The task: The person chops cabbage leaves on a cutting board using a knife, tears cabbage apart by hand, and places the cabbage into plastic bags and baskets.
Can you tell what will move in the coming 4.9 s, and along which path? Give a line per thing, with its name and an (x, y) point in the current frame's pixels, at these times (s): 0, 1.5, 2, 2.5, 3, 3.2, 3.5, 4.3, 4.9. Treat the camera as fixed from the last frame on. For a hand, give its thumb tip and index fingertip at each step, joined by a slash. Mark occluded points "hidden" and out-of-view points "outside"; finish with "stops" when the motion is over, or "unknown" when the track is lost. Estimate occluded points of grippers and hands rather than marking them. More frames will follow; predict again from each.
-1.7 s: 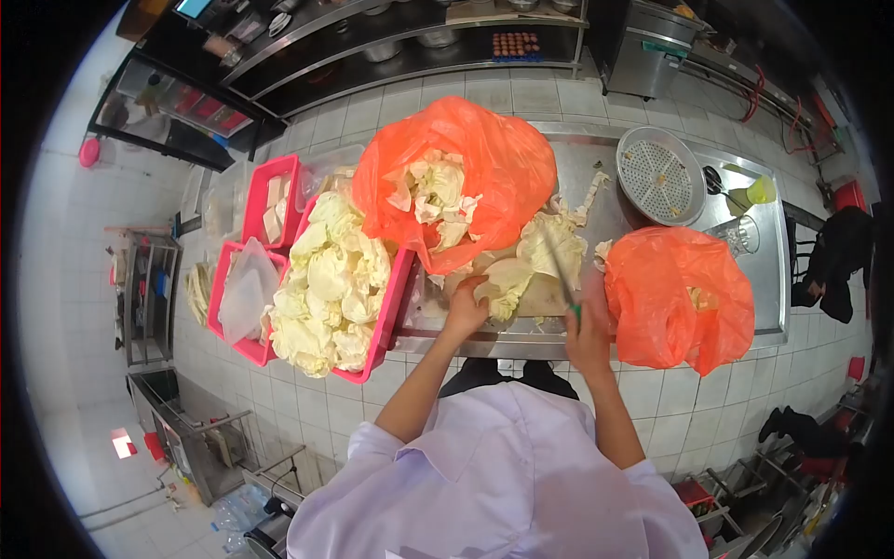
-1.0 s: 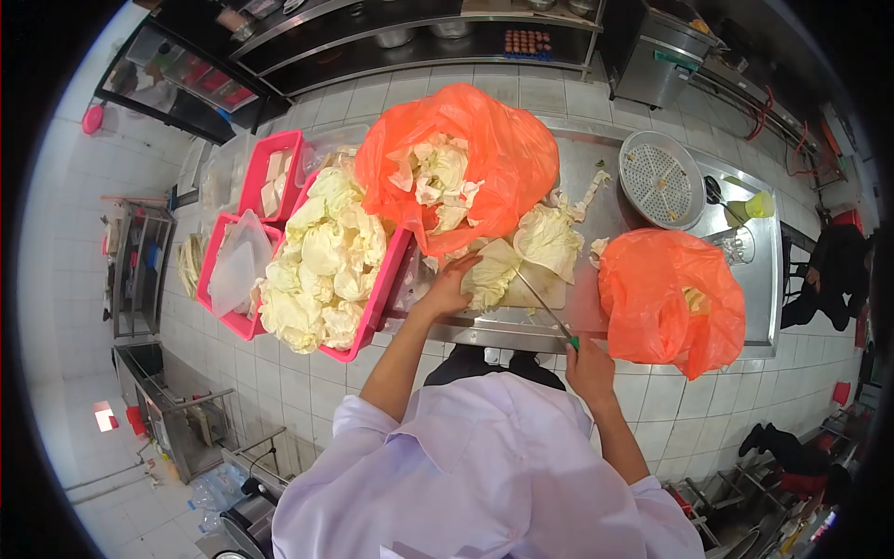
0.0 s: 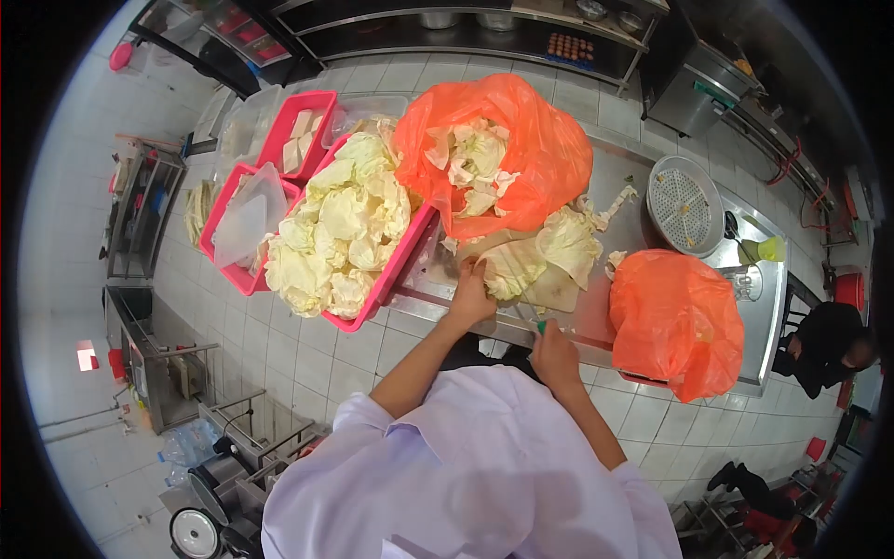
green-handled knife: (539, 317) (592, 347) (631, 416) (725, 450) (697, 429) (666, 365) (602, 327) (564, 284) (553, 284)
pale green cabbage leaf: (511, 267) (504, 275) (507, 302) (704, 331) (697, 306) stops
broad pale cabbage leaf: (570, 243) (570, 243) (570, 243) (570, 243) (570, 243) (576, 246) (570, 241) (541, 268) (539, 267)
left hand: (491, 292)/(482, 258) (496, 274)/(494, 250) (507, 309)/(518, 292) (686, 354)/(697, 324) (721, 235)/(739, 214) (587, 261)/(585, 247) (557, 238)/(544, 225) (519, 283)/(504, 278) (520, 291)/(504, 278)
right hand: (539, 336)/(547, 331) (586, 392)/(594, 392) (599, 432)/(598, 432) (707, 449)/(706, 425) (671, 434)/(658, 425) (632, 395)/(621, 389) (585, 357)/(582, 357) (557, 334)/(564, 333) (551, 326)/(559, 327)

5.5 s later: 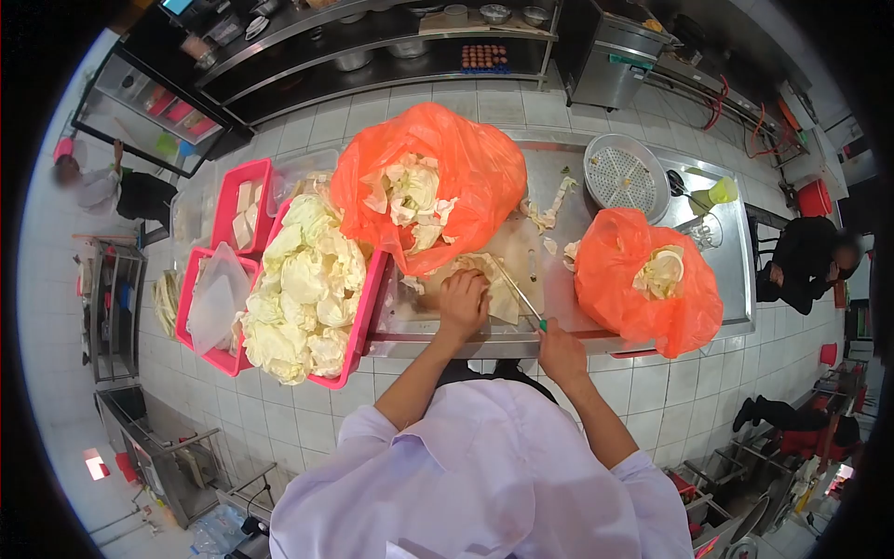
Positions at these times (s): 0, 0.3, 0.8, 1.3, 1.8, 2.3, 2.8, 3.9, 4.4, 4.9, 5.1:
green-handled knife: (522, 298) (515, 304) (537, 298) (565, 362) (565, 361) (570, 334) (501, 294) (495, 299) (576, 347) (616, 417) (640, 436)
broad pale cabbage leaf: (489, 286) (490, 288) (490, 291) (494, 296) (494, 297) (486, 284) (476, 270) (479, 276) (493, 267) (514, 293) (650, 308)
left hand: (486, 295)/(473, 270) (494, 304)/(475, 263) (494, 305)/(476, 263) (493, 305)/(476, 264) (544, 233)/(544, 209) (462, 282)/(452, 286) (477, 292)/(477, 306) (471, 302)/(465, 301) (490, 283)/(469, 270) (526, 300)/(526, 280) (650, 313)/(663, 300)
right hand: (541, 333)/(550, 332) (532, 332)/(542, 331) (539, 331)/(548, 329) (588, 398)/(597, 394) (576, 404)/(587, 405) (575, 380)/(584, 375) (524, 337)/(531, 330) (526, 332)/(532, 325) (584, 389)/(591, 385) (599, 443)/(603, 439) (606, 447)/(600, 447)

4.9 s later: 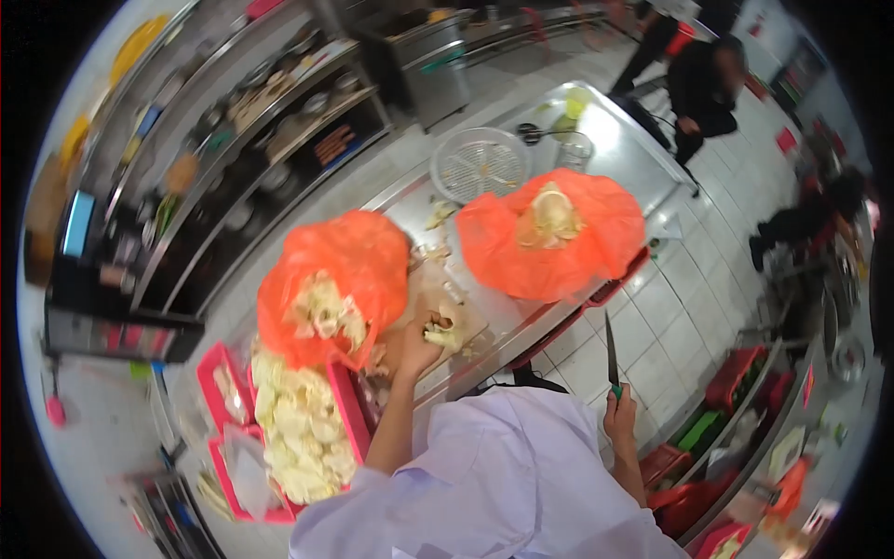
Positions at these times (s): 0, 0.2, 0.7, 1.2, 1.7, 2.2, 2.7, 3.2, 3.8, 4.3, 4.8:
green-handled knife: (612, 361) (646, 359) (638, 345) (451, 286) (474, 147) (479, 292) (447, 292) (617, 189) (699, 96) (680, 57) (629, 290)
smaller orange plastic bag: (550, 235) (550, 235) (550, 235) (550, 235) (550, 235) (550, 235) (550, 235) (551, 230) (543, 221) (530, 232) (537, 249)
broad pale cabbage leaf: (444, 328) (530, 265) (519, 250) stops
pale cabbage chunk: hidden hidden hidden (292, 316) (308, 299) (290, 299) (299, 298) (363, 328) stops
left hand: (454, 327)/(444, 312) (528, 270)/(529, 251) (491, 323)/(495, 296) (331, 371)/(323, 360) (324, 302)/(312, 298) (295, 305)/(272, 293) (292, 315)/(278, 296) (451, 299)/(437, 266) (419, 241)/(398, 228) (373, 266)/(339, 239) (434, 302)/(409, 268)
right hand: (612, 392)/(614, 386) (621, 391)/(618, 394) (616, 374)/(616, 378) (474, 319)/(471, 309) (493, 212)/(495, 206) (490, 336)/(497, 330) (465, 338)/(471, 331) (590, 238)/(603, 230) (672, 143)/(684, 146) (664, 111)/(682, 115) (666, 348)/(673, 344)

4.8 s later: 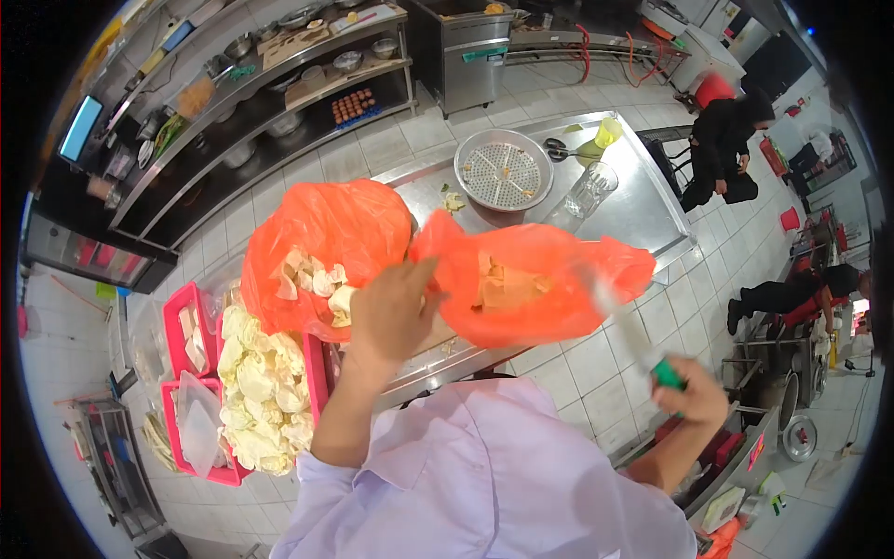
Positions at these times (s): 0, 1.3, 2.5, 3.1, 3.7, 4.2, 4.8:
green-handled knife: (631, 333) (419, 279) (474, 350) (453, 321) (445, 330) stops
thin whitish cabbage leaf: hidden (235, 390) (423, 315) (434, 306) (439, 310) (443, 315) (444, 317)
left hand: (448, 301)/(433, 261) (254, 395)/(245, 389) (416, 312)/(421, 296) (428, 294)/(427, 290) (431, 297)/(427, 297) stops
right hand: (653, 392)/(659, 391) (422, 294)/(425, 263) (482, 386)/(490, 376) (461, 363)/(466, 355) (445, 364)/(454, 368) (446, 365)/(455, 364) (451, 373)/(455, 374)

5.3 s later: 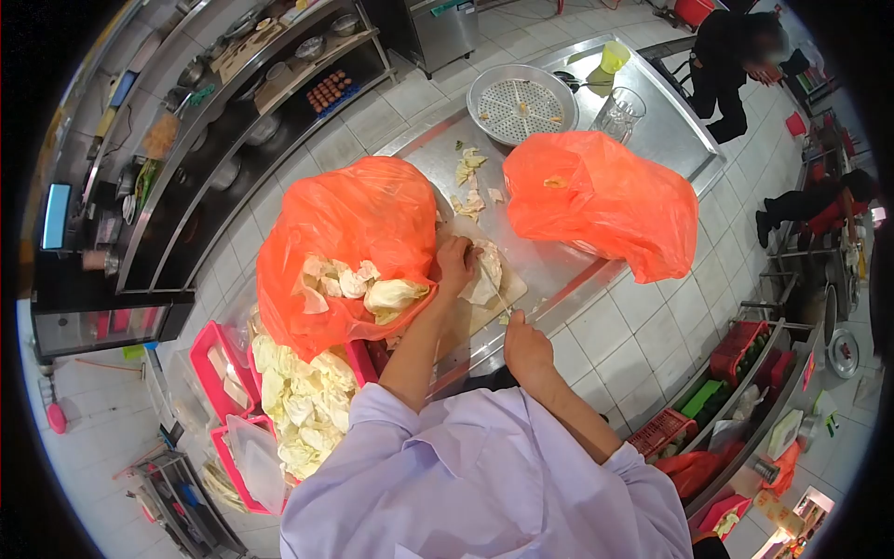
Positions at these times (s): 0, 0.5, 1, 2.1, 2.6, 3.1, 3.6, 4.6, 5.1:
green-handled knife: (497, 291) (552, 327) (470, 245) (470, 245) (453, 281) (471, 288) (484, 348) (564, 249) (536, 281)
thin whitish cabbage leaf: (483, 273) (495, 270) (520, 347) (561, 182) hidden hidden hidden hidden hidden
small whitish cabbage leaf: hidden hidden hidden hidden hidden (274, 355) (263, 386) (518, 307) (485, 276)
left hand: (481, 248)/(470, 245) (477, 251)/(467, 250) (522, 324)/(522, 300) (504, 201)/(516, 164) (266, 408)/(257, 406) (297, 369)/(283, 359) (258, 401)/(248, 394) (513, 312)/(501, 301) (478, 272)/(467, 275)
right hand: (514, 333)/(519, 330) (559, 374)/(568, 367) (566, 303)/(542, 282) (571, 181)/(565, 168) (463, 321)/(468, 294) (498, 309)/(509, 292) (530, 362)/(519, 366) (529, 304)/(546, 295) (547, 305)/(553, 300)

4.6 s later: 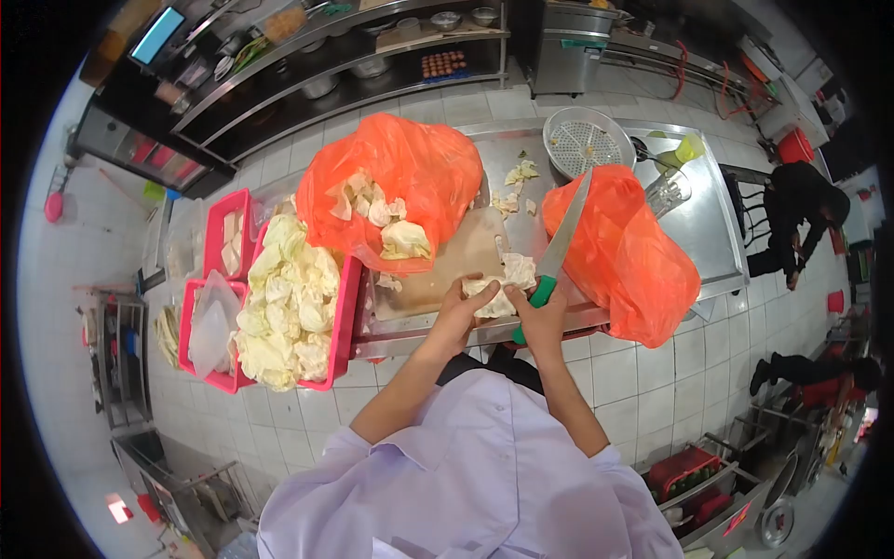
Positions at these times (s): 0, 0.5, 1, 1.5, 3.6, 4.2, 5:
green-handled knife: (557, 249) (526, 276) (498, 288) (487, 287) (506, 260) (507, 246) (539, 285)
small whitish cabbage leaf: (500, 285) (489, 263) (481, 265) (478, 269) (606, 223) hidden hidden
left hand: (493, 283)/(490, 275) (484, 256)/(474, 255) (473, 266)/(468, 260) (472, 270)/(459, 259) (581, 203)/(600, 144) (316, 321)/(293, 304) (297, 333)/(279, 319)
right hand: (510, 288)/(528, 290) (526, 307)/(534, 308) (507, 334)/(517, 335) (491, 326)/(501, 327) (626, 234)/(625, 226) (525, 279)/(533, 278) (557, 311)/(556, 298)

